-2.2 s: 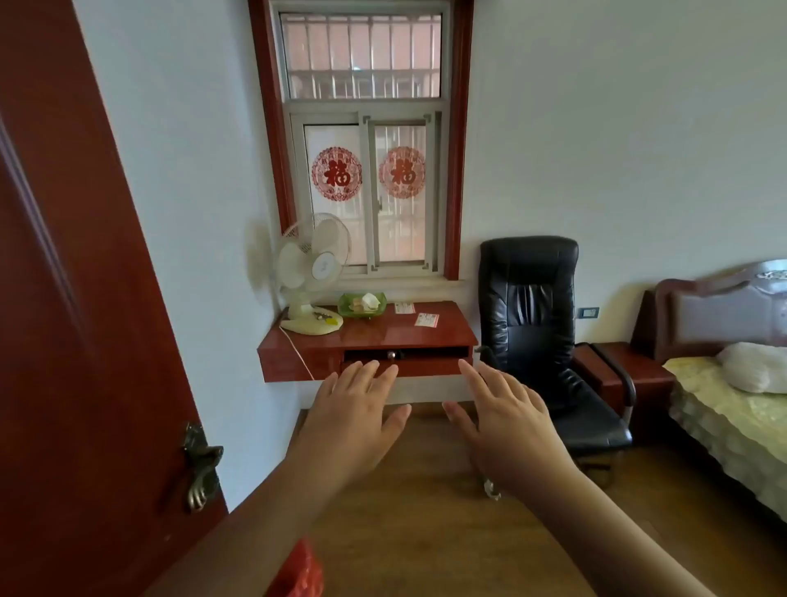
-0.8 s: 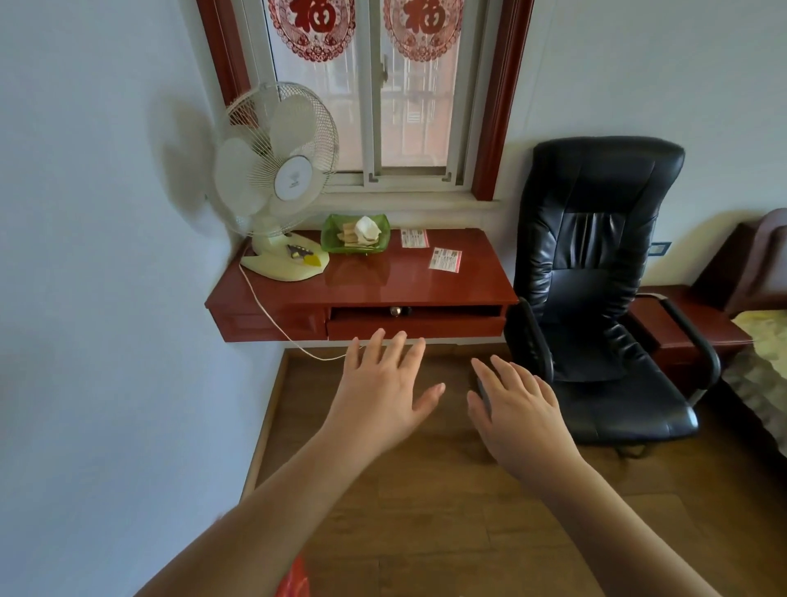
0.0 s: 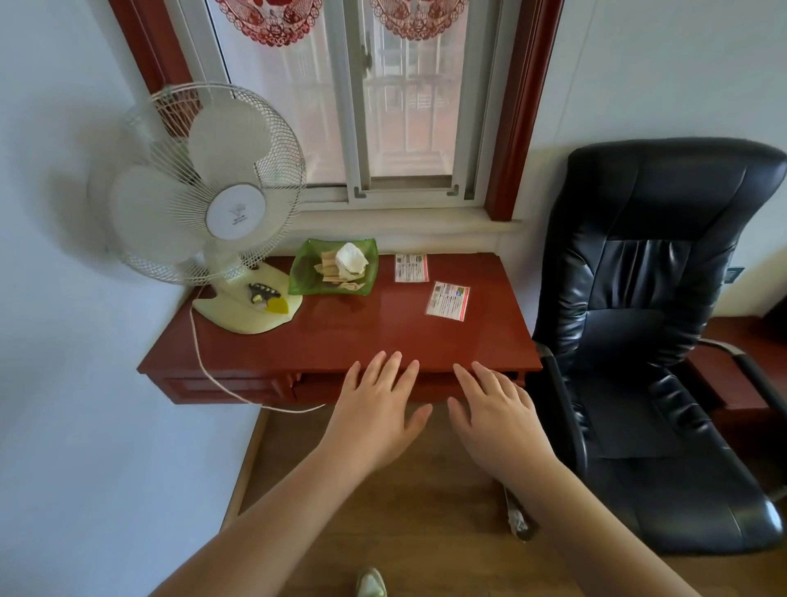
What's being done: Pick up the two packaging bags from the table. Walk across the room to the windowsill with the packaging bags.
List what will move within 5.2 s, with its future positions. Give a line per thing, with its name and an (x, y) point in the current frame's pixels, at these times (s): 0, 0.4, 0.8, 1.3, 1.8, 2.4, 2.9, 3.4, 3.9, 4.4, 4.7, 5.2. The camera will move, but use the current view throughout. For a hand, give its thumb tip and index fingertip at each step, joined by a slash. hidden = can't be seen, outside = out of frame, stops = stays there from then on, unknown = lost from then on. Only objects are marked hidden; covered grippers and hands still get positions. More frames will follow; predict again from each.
white and red packaging bag: (411, 267) (411, 267) (411, 267) (411, 267) (411, 267) (411, 271) (412, 271) (417, 274) (419, 263) (405, 272) (435, 290) (527, 339)
white and red packaging bag: (448, 300) (448, 300) (448, 300) (448, 300) (448, 300) (446, 299) (446, 299) (449, 294) (457, 275) (455, 291) (483, 312) (573, 387)
left hand: (430, 399)/(417, 350) (394, 305)/(388, 278) (405, 284)/(400, 265) (425, 270)/(419, 259) (415, 273)/(410, 270) (414, 272)/(385, 271) (413, 273)/(396, 276) (419, 274)/(413, 270) (414, 258)/(420, 255) (400, 262)/(409, 260) (429, 277)/(439, 280) (524, 324)/(534, 330)
right hand: (450, 393)/(457, 357) (414, 309)/(427, 289) (421, 281)/(431, 268) (436, 262)/(445, 249) (444, 282)/(461, 277) (441, 296)/(474, 301) (442, 297)/(467, 300) (450, 292)/(456, 293) (461, 274)/(459, 272) (463, 292)/(463, 290) (493, 313)/(496, 313) (587, 392)/(592, 392)

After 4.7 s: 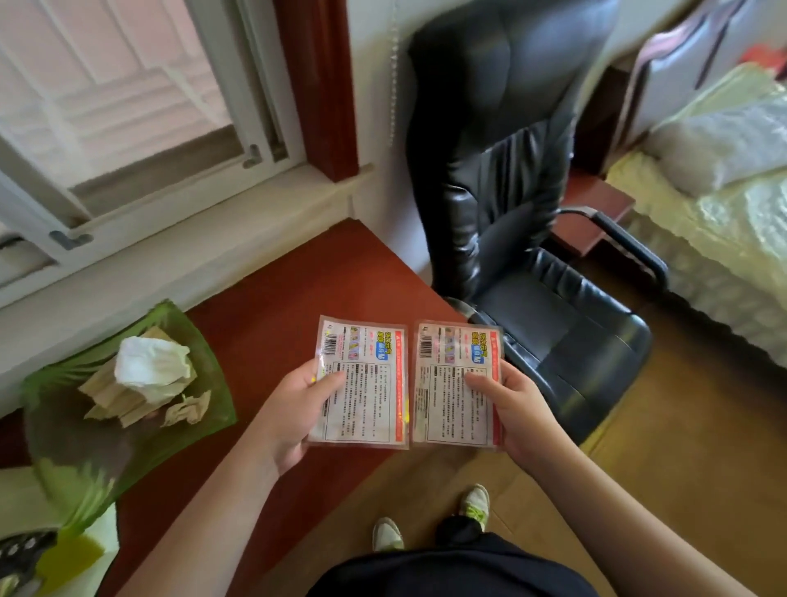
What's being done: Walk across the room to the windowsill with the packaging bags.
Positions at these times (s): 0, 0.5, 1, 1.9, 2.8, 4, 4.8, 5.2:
white and red packaging bag: (360, 383) (539, 396) (773, 487) outside outside outside outside outside
white and red packaging bag: (456, 384) (633, 446) outside outside outside outside outside outside
left hand: (341, 373)/(358, 364) (530, 381)/(544, 380) (778, 470)/(786, 469) outside outside outside outside outside
right hand: (467, 374)/(464, 365) (659, 441)/(651, 429) outside outside outside outside outside outside

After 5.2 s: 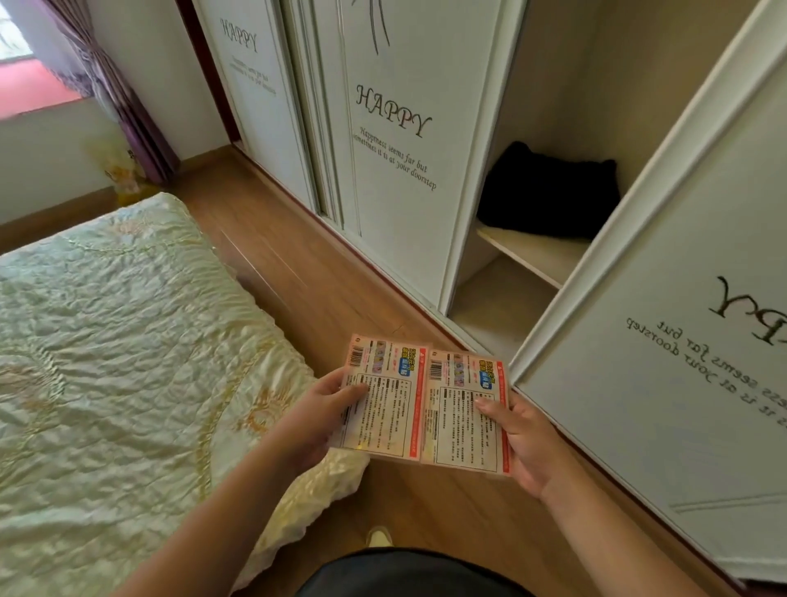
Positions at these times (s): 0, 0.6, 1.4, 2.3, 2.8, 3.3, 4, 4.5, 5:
white and red packaging bag: (385, 400) (396, 259) (303, 179) (229, 103) (176, 87) (144, 71) (115, 54) (53, 48) (6, 53)
white and red packaging bag: (466, 411) (454, 258) (348, 167) (267, 95) (215, 80) (183, 66) (150, 44) (86, 32) (29, 37)
left hand: (365, 386)/(379, 378) (382, 252)/(391, 249) (291, 176)/(295, 175) (217, 101)/(221, 100) (166, 85)/(170, 84) (135, 69)/(138, 68) (106, 52)/(109, 52) (45, 46)/(49, 48) outside
right hand: (474, 402)/(465, 393) (463, 251)/(456, 246) (352, 157)/(345, 158) (268, 86)/(263, 91) (214, 71)/(213, 78) (181, 58)/(181, 64) (149, 38)/(148, 43) (83, 25)/(82, 30) (25, 30)/(25, 37)

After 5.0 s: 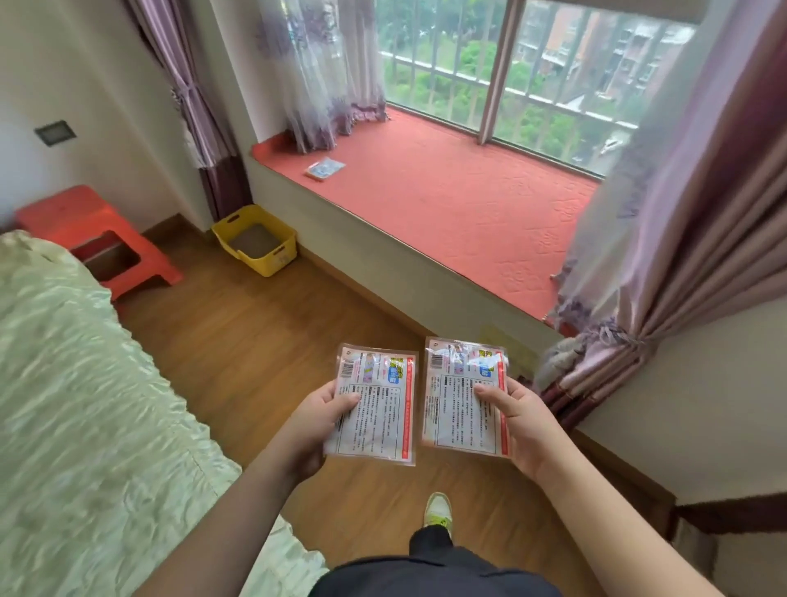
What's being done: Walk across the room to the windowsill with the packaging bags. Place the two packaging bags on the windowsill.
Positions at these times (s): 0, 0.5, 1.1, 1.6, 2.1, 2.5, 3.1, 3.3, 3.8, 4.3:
white and red packaging bag: (373, 404) (330, 306) (240, 221) (236, 174) (229, 138) (214, 123) (255, 109) (268, 105) (288, 109) (303, 110)
white and red packaging bag: (466, 398) (396, 290) (297, 210) (283, 162) (272, 136) (250, 122) (284, 117) (295, 114) (307, 117) (312, 121)
left hand: (357, 397)/(370, 389) (314, 302)/(322, 299) (225, 218)/(234, 216) (224, 169)/(232, 170) (220, 133)/(227, 133) (207, 118)/(215, 119) (251, 105)/(260, 106) (264, 101)/(272, 102) (287, 103)/(294, 107) (308, 103)/(315, 114)
right hand: (476, 386)/(467, 381) (401, 278)/(395, 279) (300, 202)/(298, 203) (285, 155)/(282, 156) (275, 128)/(274, 131) (252, 116)/(252, 117) (286, 113)/(289, 114) (298, 111)/(300, 111) (311, 113)/(314, 115) (317, 117)/(320, 120)

